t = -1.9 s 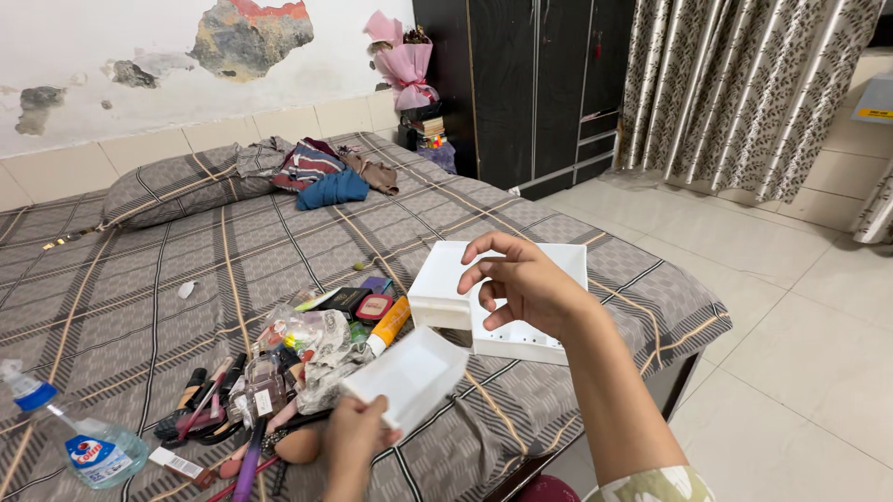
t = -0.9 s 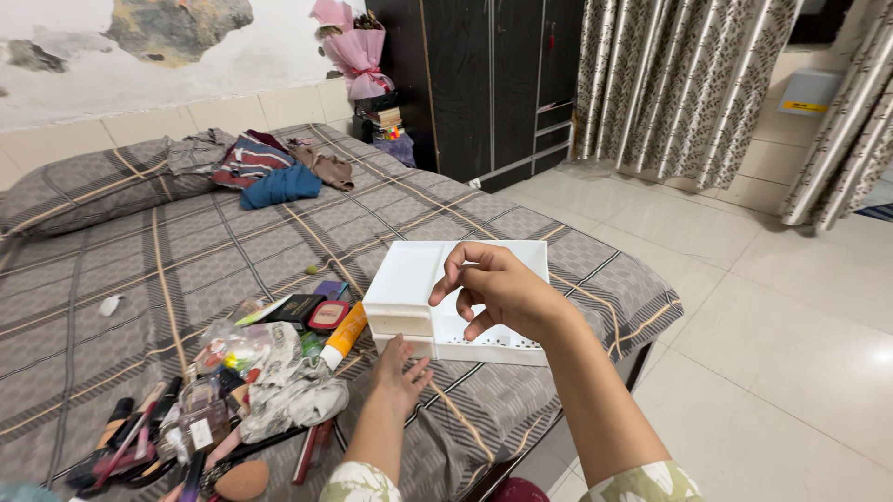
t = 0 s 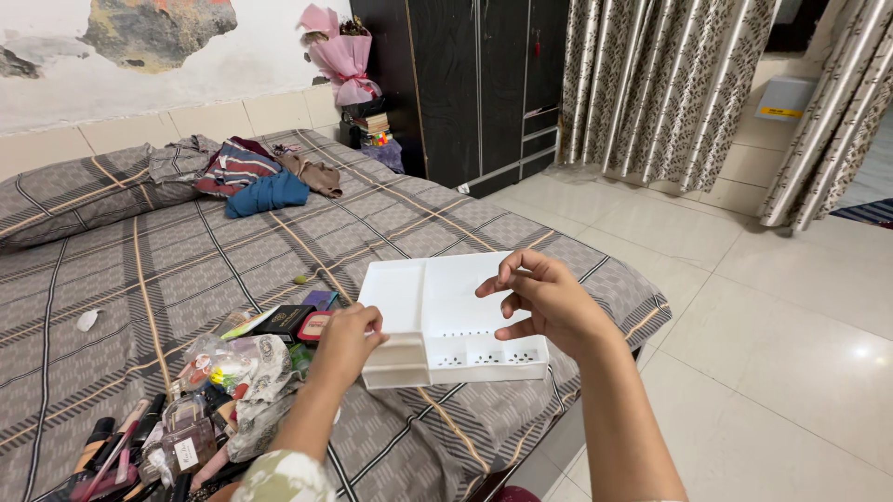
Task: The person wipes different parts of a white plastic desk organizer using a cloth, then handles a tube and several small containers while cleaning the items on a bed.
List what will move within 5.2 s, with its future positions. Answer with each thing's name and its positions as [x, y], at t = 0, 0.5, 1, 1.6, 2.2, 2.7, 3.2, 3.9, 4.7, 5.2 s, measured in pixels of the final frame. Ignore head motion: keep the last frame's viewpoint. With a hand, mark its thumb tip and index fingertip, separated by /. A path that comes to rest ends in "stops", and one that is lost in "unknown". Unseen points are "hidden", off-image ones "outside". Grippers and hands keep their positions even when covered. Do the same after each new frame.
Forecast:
white plastic desk organizer: [453, 319] [406, 355] [406, 355] [417, 348] [410, 337] [410, 337] [441, 325] [467, 317] [456, 319] [441, 318]
stained white cloth: [262, 418] [262, 418] [270, 411] [202, 372] [215, 368] [355, 307] [412, 335] [420, 317] [341, 406] [349, 326]
left hand: [384, 339]/[376, 329] [316, 357]/[319, 344] [247, 405]/[248, 395] [362, 368]/[347, 314] [218, 361]/[204, 355] [371, 363]/[355, 307] [405, 372]/[399, 352] [435, 352]/[433, 328] [374, 373]/[388, 346] [387, 264]/[401, 244]
right hand: [505, 277]/[502, 282] [427, 318]/[415, 314] [379, 312]/[371, 314] [441, 288]/[434, 295] [401, 312]/[393, 316] [452, 291]/[445, 293] [471, 326]/[469, 310] [475, 366]/[448, 354] [485, 367]/[481, 333] [506, 348]/[523, 301]

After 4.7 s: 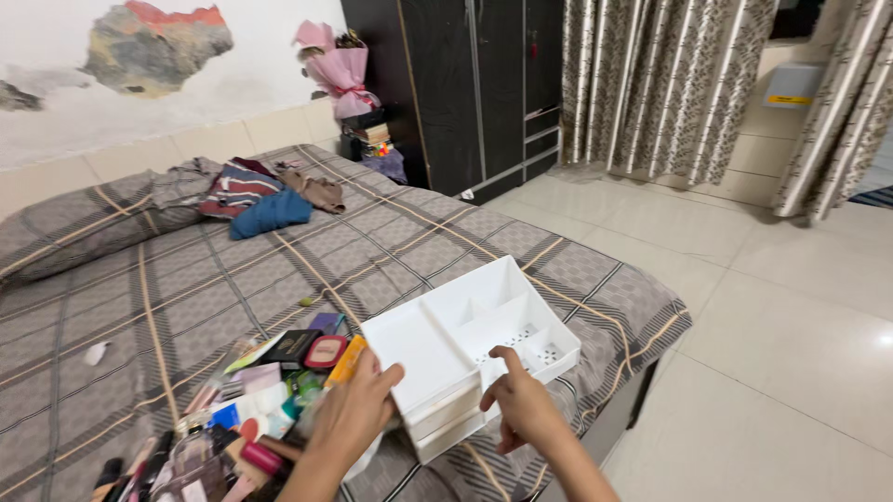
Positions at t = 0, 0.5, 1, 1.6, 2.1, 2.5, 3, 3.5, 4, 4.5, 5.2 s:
white plastic desk organizer: [467, 351] [451, 364] [433, 382] [394, 372] [399, 359] [405, 354] [422, 339] [405, 333] [413, 335] [429, 354] [409, 365]
stained white cloth: [349, 443] [352, 365] [354, 292] [338, 288] [329, 273] [364, 264] [432, 248] [342, 262] [346, 267] [403, 282] [324, 286]
left hand: [383, 403]/[396, 373] [391, 291]/[404, 268] [463, 263]/[464, 263] [389, 285]/[371, 258] [350, 278]/[331, 258] [386, 273]/[386, 258] [419, 259]/[422, 250] [349, 279]/[347, 262] [350, 293]/[351, 293] [411, 301]/[419, 287] [356, 320]/[345, 288]
right hand: [500, 392]/[493, 355] [523, 377]/[537, 321] [483, 375]/[487, 285] [481, 374]/[457, 301] [460, 355]/[444, 290] [468, 352]/[446, 283] [475, 348]/[454, 277] [449, 325]/[440, 279] [476, 346]/[448, 278] [474, 333]/[461, 278] [502, 335]/[472, 269]

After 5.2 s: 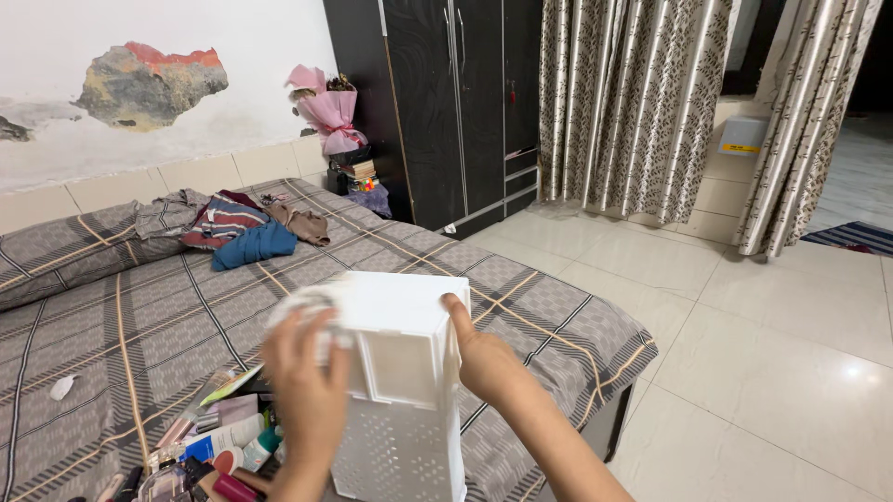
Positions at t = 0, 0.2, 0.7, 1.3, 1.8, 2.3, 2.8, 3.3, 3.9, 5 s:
white plastic desk organizer: [391, 379] [389, 381] [441, 356] [468, 357] [472, 356] [478, 352] [475, 357] [459, 370] [453, 370] [452, 368]
stained white cloth: [314, 310] [290, 322] [374, 283] [476, 292] [481, 296] [486, 299] [490, 314] [477, 310] [484, 348] [497, 341]
left hand: [341, 344]/[332, 313] [306, 343]/[281, 319] [394, 295]/[368, 285] [482, 303]/[470, 289] [481, 319]/[481, 298] [489, 322]/[488, 303] [549, 387]/[509, 324] [521, 385]/[504, 324] [495, 362]/[487, 336] [491, 365]/[500, 345]
right hand: [480, 360]/[453, 296] [479, 355]/[454, 289] [540, 352]/[516, 292] [579, 392]/[554, 354] [567, 385]/[542, 353] [583, 381]/[569, 357] [598, 364]/[572, 346] [554, 375]/[565, 330] [537, 428]/[527, 358] [534, 418]/[521, 362]

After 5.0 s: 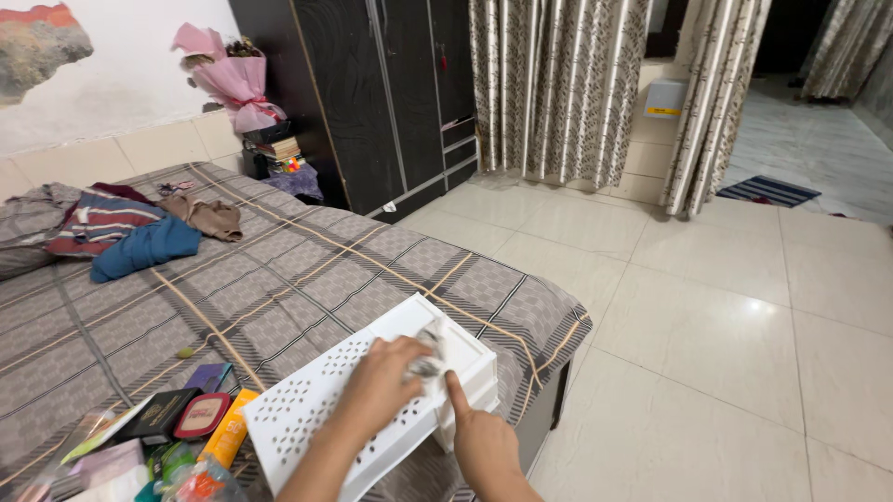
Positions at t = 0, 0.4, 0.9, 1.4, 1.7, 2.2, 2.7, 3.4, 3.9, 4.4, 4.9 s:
white plastic desk organizer: [368, 397] [372, 435] stops
stained white cloth: [424, 354] [242, 406] [218, 446] [191, 489] stops
spray bottle of blue cleaner: hidden hidden hidden outside outside [194, 490] [378, 407] [341, 407] outside outside outside
left hand: [416, 385]/[427, 359] [197, 436]/[177, 397] outside outside outside [214, 357]/[241, 369] [436, 375]/[412, 377] [401, 344]/[379, 350] outside outside outside
right hand: [473, 429]/[456, 368] [408, 406]/[366, 385] outside outside outside [387, 272]/[359, 268] [550, 295]/[508, 262] [488, 332]/[433, 269] [26, 422]/outside outside [16, 497]/outside

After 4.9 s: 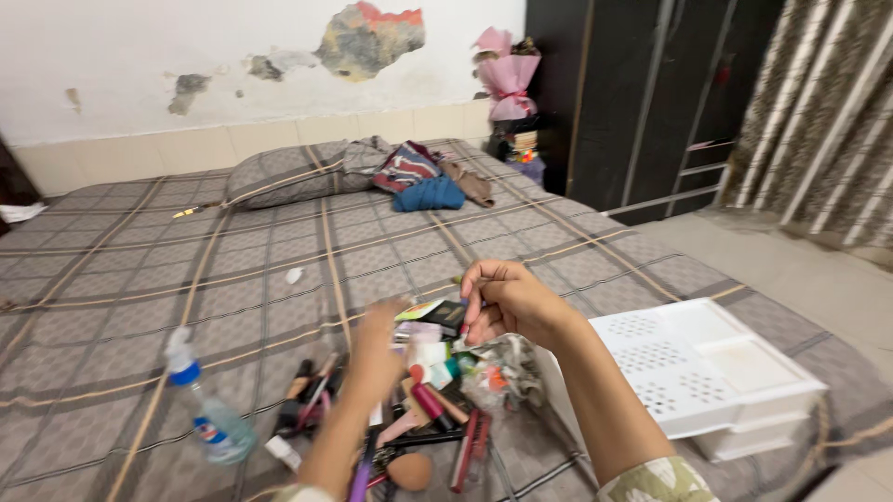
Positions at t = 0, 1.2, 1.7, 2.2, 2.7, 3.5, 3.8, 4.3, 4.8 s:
white plastic desk organizer: [684, 376] [684, 376] [661, 349] [645, 353] [640, 349] [625, 358] [614, 356] [607, 364] [624, 368]
stained white cloth: [505, 365] [741, 342] [749, 331] [777, 342] [787, 329] [769, 331] [752, 338] [713, 361] [649, 310]
left hand: [407, 340]/[403, 300] [733, 346]/[731, 320] [743, 347]/[752, 325] [761, 372]/[776, 365] [768, 363]/[787, 359] [748, 364]/[762, 356] [730, 382]/[741, 370] [689, 403]/[704, 385] [652, 344]/[647, 321]
right hand: [482, 297]/[468, 294] [833, 367]/[794, 339] [801, 395]/[773, 343] [775, 433]/[772, 380] [766, 407]/[765, 383] [767, 395]/[760, 373] [762, 397]/[757, 380] [752, 387]/[749, 377] [761, 410]/[741, 374]

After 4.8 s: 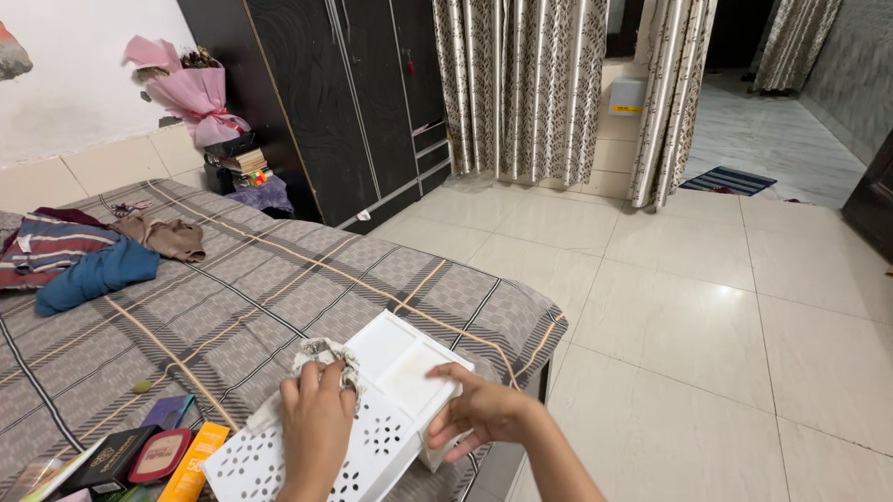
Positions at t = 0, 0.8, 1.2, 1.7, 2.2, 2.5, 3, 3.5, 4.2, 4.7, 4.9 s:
white plastic desk organizer: [349, 416] [341, 422] [357, 433] [357, 433] [352, 424] [324, 389] [294, 402] [357, 407] [335, 479] [324, 415] [322, 408]
stained white cloth: [318, 365] [312, 403] [300, 429] outside stops
left hand: [345, 392]/[338, 366] [290, 445]/[314, 420] [324, 470]/[333, 437] outside/[146, 482] [251, 447]/[282, 452] [242, 396]/[246, 384] [255, 405]/[168, 369] outside/[214, 398] outside/[152, 493] [316, 491]/[321, 474] [312, 499]/[325, 470]
right hand: [450, 412]/[436, 376] [433, 387]/[464, 335] [363, 433]/[383, 359] [301, 486]/[332, 411] [332, 480]/[360, 383] [365, 442]/[385, 352] [365, 420]/[386, 334] [420, 390]/[427, 333] outside/[385, 427] [447, 394]/[489, 368] [455, 380]/[494, 350]

